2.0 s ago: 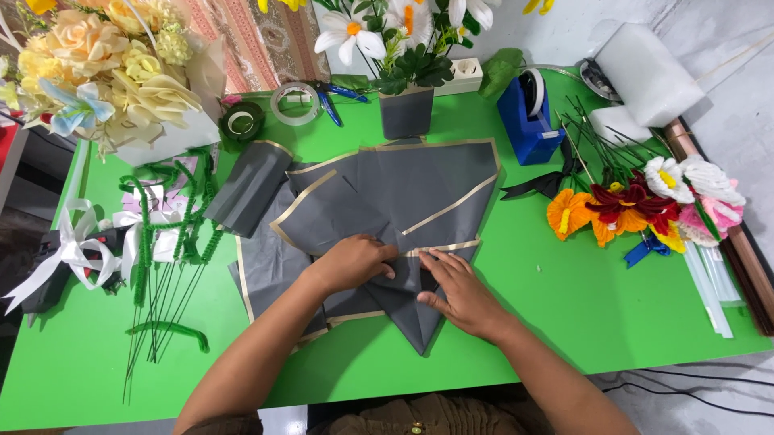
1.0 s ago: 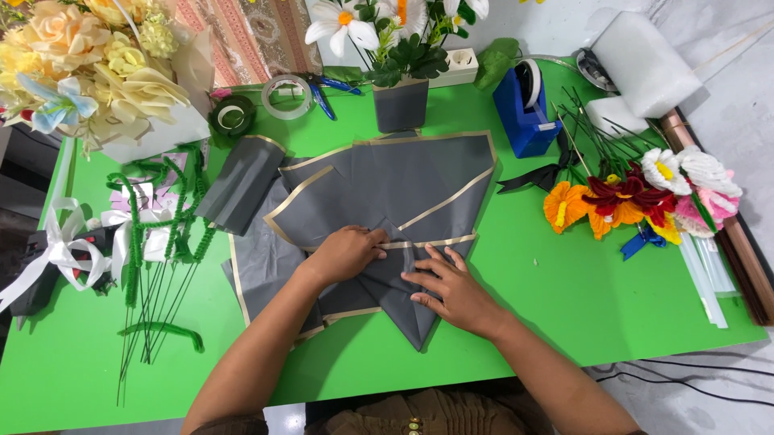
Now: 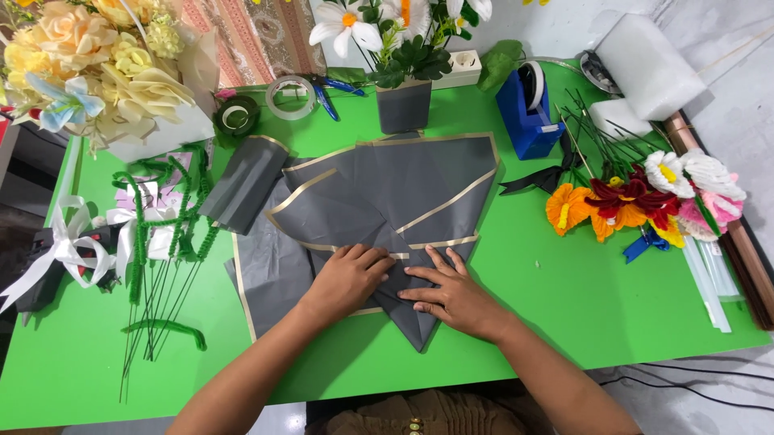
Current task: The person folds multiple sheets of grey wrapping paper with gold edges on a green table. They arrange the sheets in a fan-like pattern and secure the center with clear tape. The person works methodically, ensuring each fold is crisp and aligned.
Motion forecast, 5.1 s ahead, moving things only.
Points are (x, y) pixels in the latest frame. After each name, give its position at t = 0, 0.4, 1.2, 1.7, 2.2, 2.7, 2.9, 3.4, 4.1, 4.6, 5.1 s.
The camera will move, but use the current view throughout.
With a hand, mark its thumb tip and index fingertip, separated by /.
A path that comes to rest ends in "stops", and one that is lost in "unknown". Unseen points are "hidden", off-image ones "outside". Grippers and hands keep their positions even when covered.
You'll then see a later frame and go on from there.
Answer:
folded grey gold-edged paper sheet: (335, 220) (329, 222) (320, 226) stops
long grey gold-edged paper sheet: (272, 268) (272, 268) (272, 268) (272, 268) (272, 268) (272, 268) (272, 268) (251, 310) outside (417, 239) (429, 260)
left hand: (387, 275)/(390, 262) (388, 283)/(394, 260) (386, 281)/(391, 259) (386, 281)/(392, 258) (377, 272)/(379, 256) (252, 263)/(243, 241) (264, 284)/(232, 261) (253, 292)/(217, 268) (226, 350)/(240, 324) (358, 250)/(370, 223) (392, 250)/(411, 238)
right hand: (413, 308)/(401, 297) (412, 307)/(400, 294) (410, 306)/(402, 286) (408, 307)/(398, 281) (410, 310)/(399, 278) (412, 310)/(395, 282) (412, 311)/(395, 283) (412, 311)/(396, 284) (415, 309)/(396, 283) (410, 311)/(407, 288) (418, 299)/(412, 285)

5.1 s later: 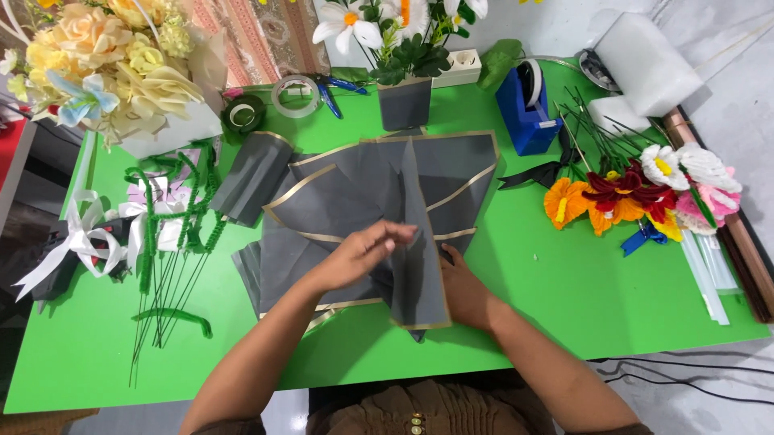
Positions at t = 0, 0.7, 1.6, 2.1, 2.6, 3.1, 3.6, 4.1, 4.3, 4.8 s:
long grey gold-edged paper sheet: (418, 239) (386, 231) (378, 242) (491, 181) (458, 220) (468, 221) (455, 224) (459, 221) stops
left hand: (390, 241)/(409, 230) (379, 259)/(395, 239) (392, 271)/(395, 261) (402, 276)/(405, 267) (386, 277)/(393, 249) (387, 285)/(416, 255) (391, 285)/(408, 272) (392, 287)/(411, 262) (393, 286)/(408, 261) (388, 284)/(405, 263)
right hand: (417, 291)/(412, 279) (409, 300)/(404, 279) (432, 271)/(413, 244) (534, 204)/(528, 212) (500, 206)/(502, 211) (509, 219)/(514, 223) (488, 224)/(521, 187) (414, 291)/(411, 259) stops

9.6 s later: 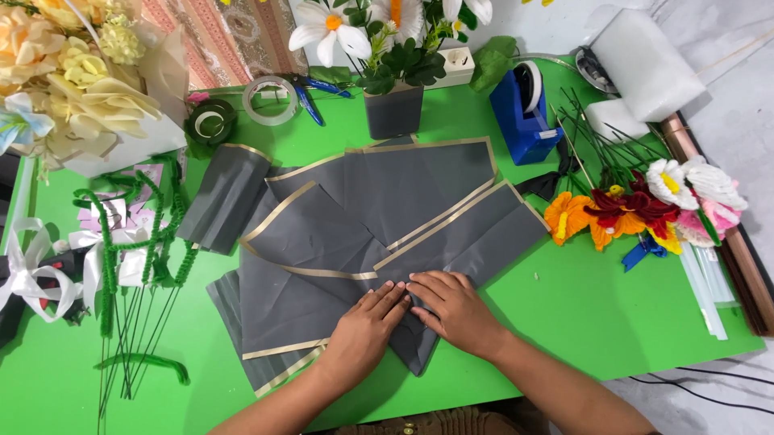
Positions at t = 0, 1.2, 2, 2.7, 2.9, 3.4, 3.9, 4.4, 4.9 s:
left hand: (390, 321)/(408, 298) (389, 323)/(407, 300) (392, 316)/(401, 304) (392, 314)/(394, 307) (395, 308)/(394, 304) (397, 304)/(392, 298) (397, 304)/(402, 294) (397, 303)/(401, 301) (398, 302)/(409, 299)
right hand: (413, 310)/(406, 286) (413, 309)/(405, 285) (412, 311)/(405, 289) (413, 324)/(409, 292) (412, 326)/(409, 292) (419, 312)/(413, 286) (424, 295)/(418, 282) (444, 257)/(438, 243) (546, 93)/(553, 85)

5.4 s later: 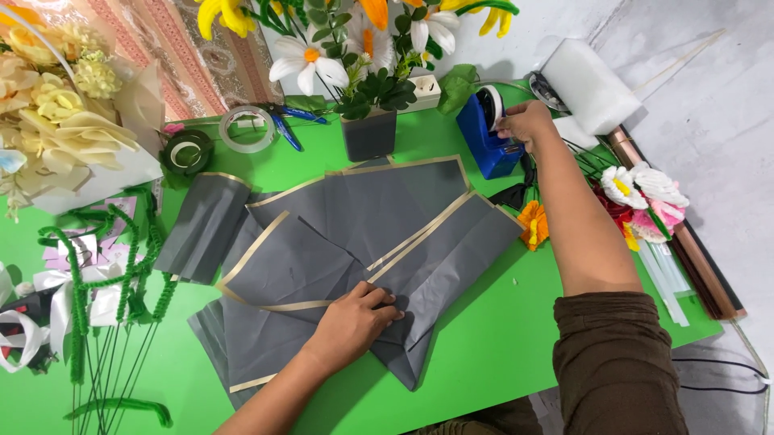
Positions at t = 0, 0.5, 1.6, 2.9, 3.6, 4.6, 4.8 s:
strip of clear tape: (496, 127) (510, 121) (521, 177) (487, 188) (402, 218) (393, 285) (391, 284)
right hand: (494, 120)/(504, 114) (508, 109)/(520, 93) (528, 202)/(524, 168) (495, 200)/(488, 168) (409, 223)/(400, 202) (408, 292)/(396, 270) (407, 292)/(395, 270)

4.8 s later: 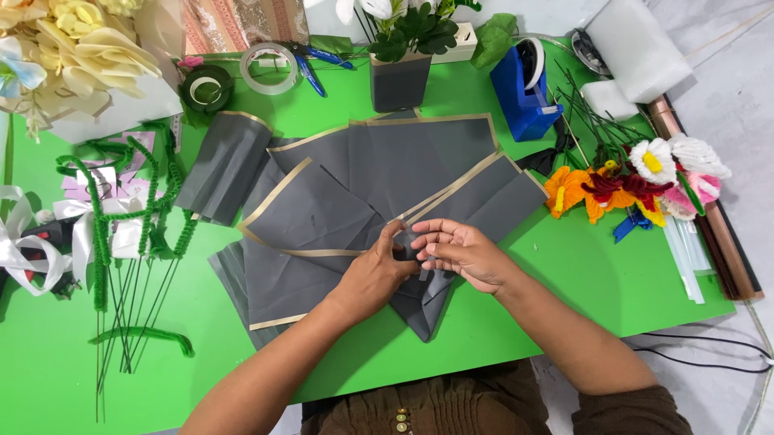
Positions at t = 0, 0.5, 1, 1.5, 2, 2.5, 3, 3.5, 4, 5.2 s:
strip of clear tape: (412, 239) (421, 201) (416, 259) (414, 264) (412, 264) (413, 274) (420, 282) stops
left hand: (403, 276)/(414, 271) (404, 277)/(412, 272) (405, 276)/(413, 269) (401, 274)/(412, 271) (403, 272)/(408, 270) (409, 274)/(413, 268) (405, 274)/(412, 269) (406, 276)/(414, 256) (405, 277)/(421, 249) (405, 277)/(430, 249)
right hand: (428, 248)/(417, 226) (429, 206)/(420, 184) (427, 288)/(422, 248) (424, 308)/(422, 261) (426, 304)/(418, 264) (424, 304)/(422, 254) (424, 299)/(438, 240) (424, 300)/(434, 237) (435, 257)/(436, 221) (432, 221)/(421, 199)

